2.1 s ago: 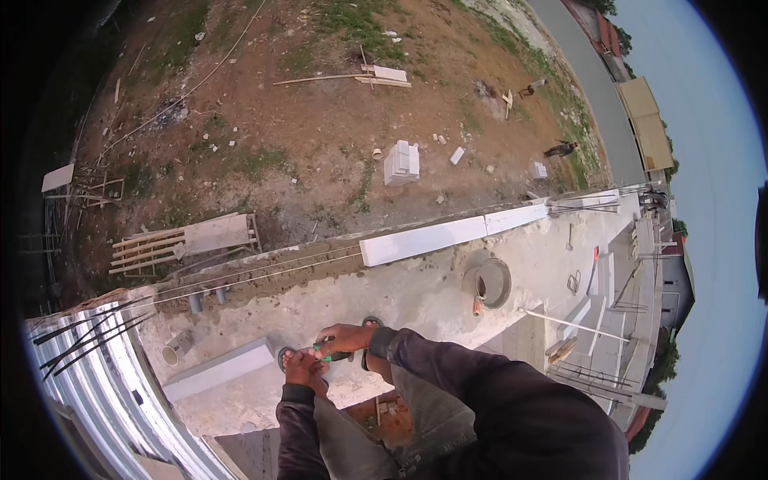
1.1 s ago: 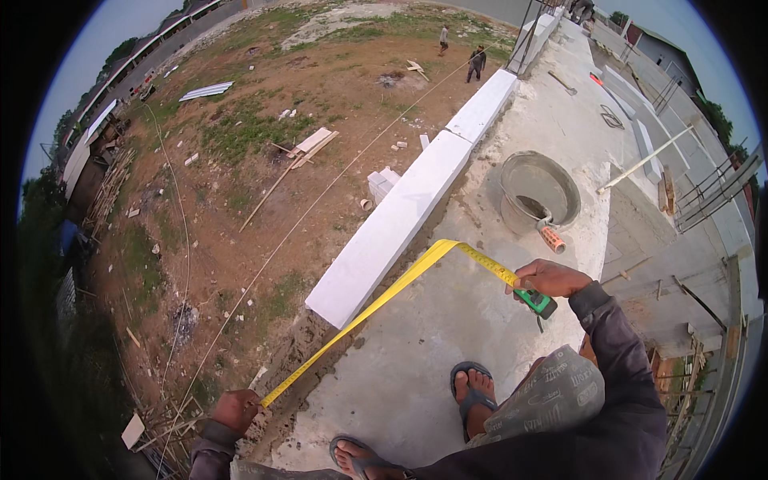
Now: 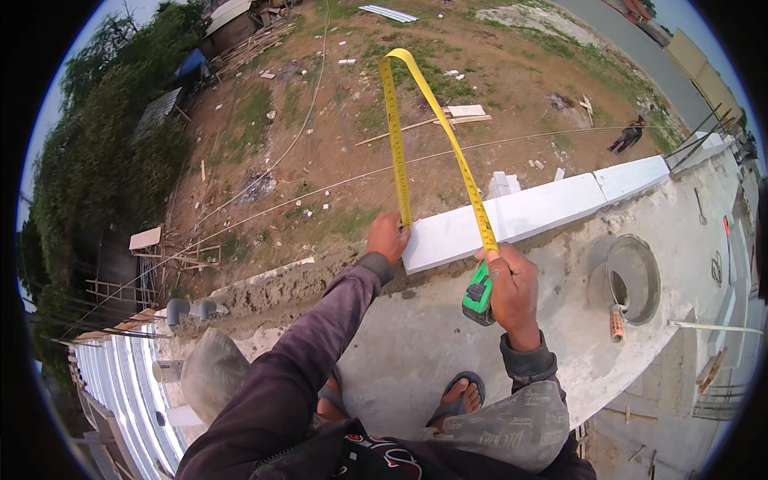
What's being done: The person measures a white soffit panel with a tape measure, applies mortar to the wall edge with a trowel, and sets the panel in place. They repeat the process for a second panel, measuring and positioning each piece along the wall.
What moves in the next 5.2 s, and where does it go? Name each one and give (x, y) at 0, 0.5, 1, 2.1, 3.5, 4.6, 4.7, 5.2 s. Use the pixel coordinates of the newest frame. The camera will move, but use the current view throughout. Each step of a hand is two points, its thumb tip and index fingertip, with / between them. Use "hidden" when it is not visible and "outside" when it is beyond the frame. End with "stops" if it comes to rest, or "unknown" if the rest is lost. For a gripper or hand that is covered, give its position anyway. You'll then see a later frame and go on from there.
green and black tape measure: (480, 296) (474, 300) (471, 298) (445, 295) (641, 255) (614, 232) (613, 230) (611, 226)
left hand: (408, 228)/(401, 221) (406, 229)/(401, 221) (405, 229)/(400, 222) (402, 227)/(395, 220) (576, 186)/(566, 177) (579, 174)/(574, 166) stops
right hand: (493, 256)/(480, 259) (492, 256)/(484, 263) (494, 258)/(487, 265) (485, 259)/(483, 265) (691, 225)/(681, 224) (671, 209)/(663, 217) stops

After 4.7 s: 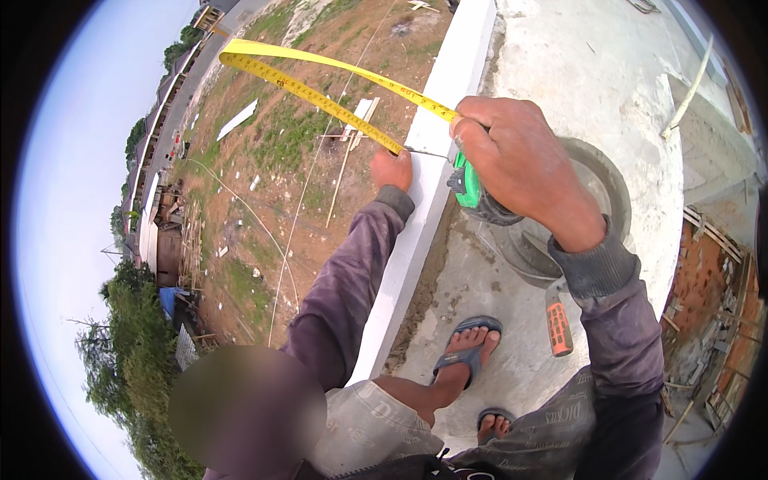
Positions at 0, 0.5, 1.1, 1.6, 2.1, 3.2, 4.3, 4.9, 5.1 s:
green and black tape measure: (473, 190) (464, 190) (460, 193) (616, 238) (530, 414) (499, 388) stops
long white block panel: (400, 264) (400, 264) (400, 264) (400, 264) (397, 267) (404, 271) (370, 352) (372, 427) (364, 441)
left hand: (404, 151)/(394, 150) (403, 152)/(393, 151) (401, 148)/(393, 147) (361, 232)/(358, 223) (375, 395)/(365, 366) (390, 354)/(360, 310) (334, 443)/(311, 418) outside/(320, 473) outside
right hand: (468, 128)/(481, 147) (456, 132)/(476, 143) (447, 160)/(473, 157) (586, 175)/(580, 166) (512, 406)/(518, 386) (438, 242)/(375, 228) (408, 365)/(351, 345) (410, 433)/(382, 406) (503, 330)/(530, 314)

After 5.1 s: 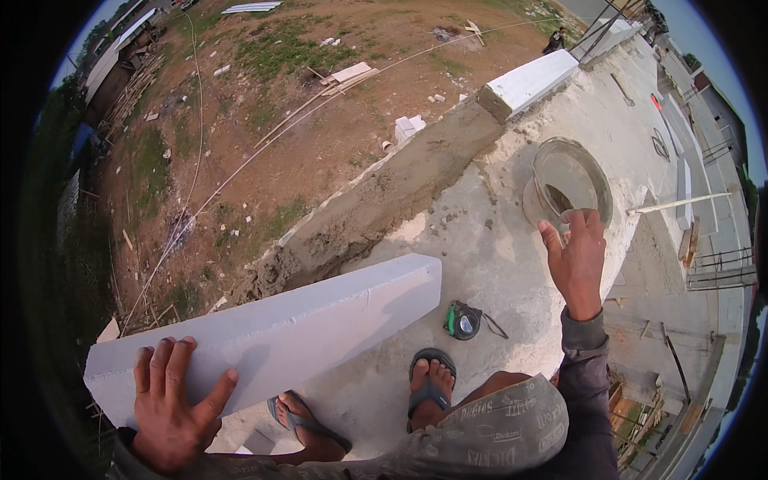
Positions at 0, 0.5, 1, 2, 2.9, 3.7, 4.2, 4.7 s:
long white block panel: (274, 342) (261, 342) (274, 336) (287, 358) (280, 360) (287, 347) (285, 350) (281, 350)
orange-handled trowel: (560, 208) (592, 225) (595, 223) (483, 111) (470, 137) (501, 160) (494, 144) (496, 174)
left hand: (208, 411)/(225, 375) (202, 401)/(217, 382) (186, 392)/(200, 374) (203, 413)/(208, 387) (211, 422)/(211, 390) (212, 405)/(215, 378) stops
right hand: (542, 227)/(564, 223) (595, 261)/(604, 251) (591, 253)/(600, 252) (504, 127)/(503, 124) (493, 166)/(492, 151) (488, 172)/(487, 176) (483, 166)/(494, 163) (480, 188)/(482, 191)

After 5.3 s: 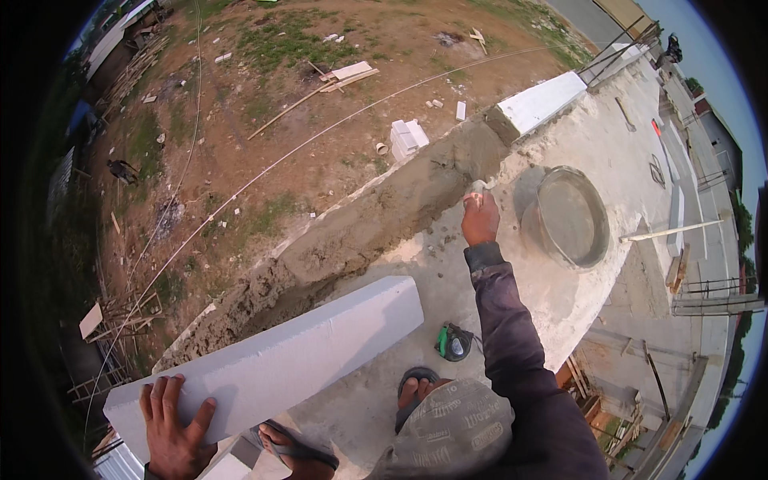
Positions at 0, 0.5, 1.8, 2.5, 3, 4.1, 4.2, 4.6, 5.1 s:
long white block panel: (272, 366) (255, 388) (207, 400) (178, 453) (171, 450) (169, 437) (169, 432) (176, 426) (177, 424)
orange-handled trowel: (474, 181) (465, 217) (451, 208) (347, 308) (321, 336) (367, 299) (359, 307) (424, 265) (435, 239)
left hand: (207, 441)/(206, 404) (196, 448)/(209, 430) (152, 462)/(166, 452) outside outside outside/(163, 479) outside/(162, 478) outside/(156, 472) outside/(156, 471)
right hand: (471, 193)/(475, 189) (461, 220)/(457, 223) (440, 230)/(439, 227) (370, 345)/(375, 332) (337, 322)/(357, 328) (389, 277)/(409, 285) (382, 286)/(403, 294) (438, 252)/(453, 264) (445, 235)/(443, 253)

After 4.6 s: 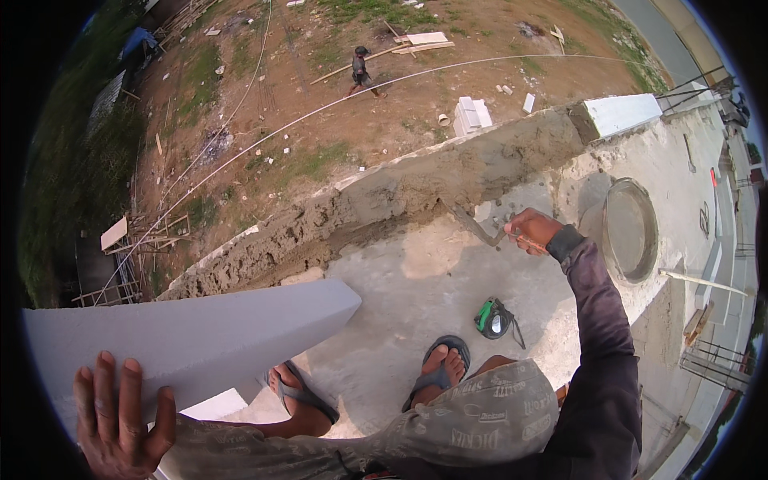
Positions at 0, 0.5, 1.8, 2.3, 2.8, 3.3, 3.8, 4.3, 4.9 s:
long white block panel: (190, 344) (191, 342) (194, 339) (187, 343) (196, 335) (189, 338) (188, 340) (187, 338) (174, 341)
orange-handled trowel: (486, 234) (502, 211) (508, 151) (544, 121) (537, 156) (534, 162) (493, 135) (473, 179) (421, 158)
left hand: (142, 410)/(149, 395) (143, 405)/(150, 394) (150, 415)/(148, 396) (150, 411)/(150, 393) (142, 407)/(140, 384) (146, 405)/(147, 386) (153, 405)/(150, 387) (154, 404)/(148, 384) (163, 411)/(160, 390)
right hand: (503, 225)/(513, 241) (513, 211)/(507, 227) (534, 183)/(533, 175) (556, 142)/(560, 140) (551, 194)/(554, 184) (552, 195)/(558, 187) (513, 164)/(517, 159) (494, 212)/(498, 200) (451, 186)/(456, 179)

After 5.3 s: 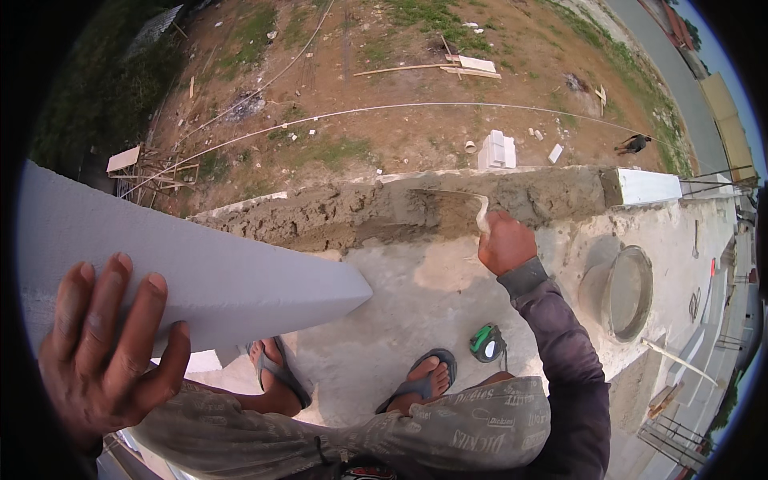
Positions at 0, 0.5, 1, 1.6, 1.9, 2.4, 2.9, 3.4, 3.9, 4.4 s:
long white block panel: (186, 278) (181, 281) (186, 279) (193, 283) (204, 294) (211, 290) (218, 286) (222, 282) (212, 264) (255, 287)
orange-handled trowel: (468, 198) (451, 198) (464, 228) (510, 221) (504, 242) (560, 217) (557, 222) (566, 223) (594, 226) (644, 307)
left hand: (152, 352)/(161, 329) (155, 353)/(163, 332) (148, 349)/(162, 326) (144, 345)/(174, 340) (133, 339)/(202, 332) unknown
right hand: (488, 234)/(491, 225) (470, 233)/(474, 223) (474, 267)/(480, 256) (504, 259)/(512, 250) (509, 274)/(516, 265) (550, 248)/(559, 241) (546, 253)/(557, 248) (547, 249)/(559, 249) (568, 243)/(575, 249) (647, 322)/(648, 326)

